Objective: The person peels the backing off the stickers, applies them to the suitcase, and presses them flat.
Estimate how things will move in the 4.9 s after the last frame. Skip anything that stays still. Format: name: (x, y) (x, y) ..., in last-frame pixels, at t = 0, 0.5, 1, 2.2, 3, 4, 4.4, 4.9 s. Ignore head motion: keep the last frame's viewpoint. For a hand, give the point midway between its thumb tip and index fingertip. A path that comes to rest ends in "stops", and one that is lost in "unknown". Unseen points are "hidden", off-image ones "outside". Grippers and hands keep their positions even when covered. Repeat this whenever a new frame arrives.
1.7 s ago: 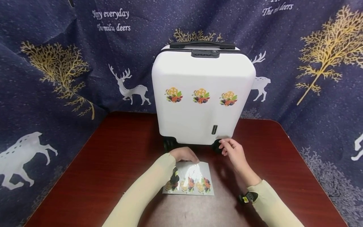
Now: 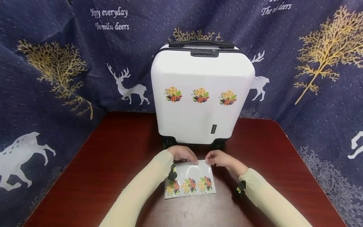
glossy white sticker backing sheet: (189, 178) (193, 178) (195, 176) (202, 181) (200, 175) (194, 172) (192, 173) (189, 171)
colorful fruit sticker: (205, 184) (210, 176) (211, 163) (203, 161) (190, 159) (180, 161) (178, 163) (176, 162)
colorful fruit sticker: (189, 185) (196, 183) (203, 177) (212, 177) (204, 166) (195, 163) (192, 165) (190, 164)
left hand: (197, 165) (196, 164) (192, 159) (192, 155) (186, 163) (178, 166) (175, 167) (173, 165)
right hand: (206, 163) (208, 156) (216, 157) (211, 166) (216, 172) (216, 168) (212, 168) (210, 168)

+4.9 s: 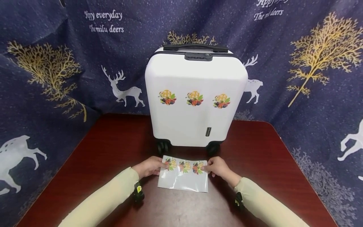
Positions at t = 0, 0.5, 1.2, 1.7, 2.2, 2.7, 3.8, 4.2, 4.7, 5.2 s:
left hand: (168, 168) (168, 168) (168, 167) (169, 166) (169, 167) (168, 162) stops
right hand: (205, 170) (204, 168) (188, 159) (178, 159) (172, 158) (172, 157) (169, 159) (169, 159) (169, 159) (172, 159)

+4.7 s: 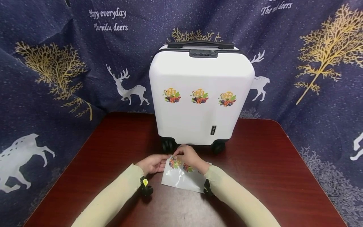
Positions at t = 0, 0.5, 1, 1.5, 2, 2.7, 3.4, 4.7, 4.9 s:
colorful fruit sticker: (175, 163) (177, 163) (179, 163) (178, 163) (179, 164) (181, 162) (182, 160) (172, 130) (171, 125)
right hand: (173, 157) (177, 157) (176, 158) (178, 158) (180, 158) (181, 157) (183, 156) (176, 128) (175, 124)

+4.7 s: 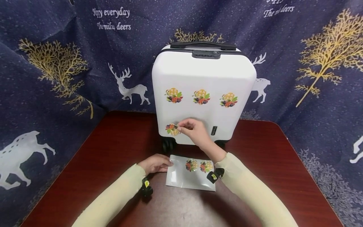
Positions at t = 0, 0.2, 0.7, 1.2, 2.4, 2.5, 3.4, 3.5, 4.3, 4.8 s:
colorful fruit sticker: (173, 129) (172, 125) (173, 120) (173, 118) stops
right hand: (177, 127) (177, 124) (177, 119) (176, 115) (177, 114) (178, 114) (177, 113) (177, 113) (179, 121) (183, 136)

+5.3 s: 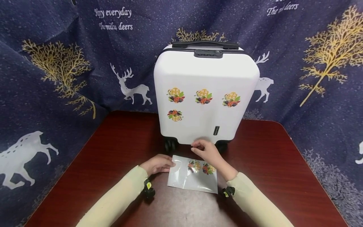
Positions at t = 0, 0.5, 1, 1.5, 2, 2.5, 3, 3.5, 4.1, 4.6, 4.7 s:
glossy white sticker backing sheet: (193, 174) (193, 174) (192, 173) (192, 177) (186, 180) stops
colorful fruit sticker: (195, 166) (195, 166) (195, 166) (193, 170) (188, 172) stops
right hand: (192, 148) (195, 156) (198, 160) (195, 163) (188, 165) (184, 166) stops

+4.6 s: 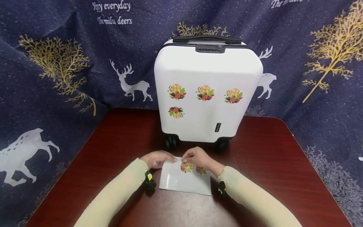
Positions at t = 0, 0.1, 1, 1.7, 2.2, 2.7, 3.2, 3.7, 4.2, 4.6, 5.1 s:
colorful fruit sticker: (187, 167) (187, 167) (189, 170) (192, 171) (193, 164) (195, 145) (198, 135) (197, 125) (199, 118) stops
right hand: (182, 161) (183, 162) (188, 164) (192, 165) (194, 159) (197, 141) (201, 131) (202, 122) (204, 115) stops

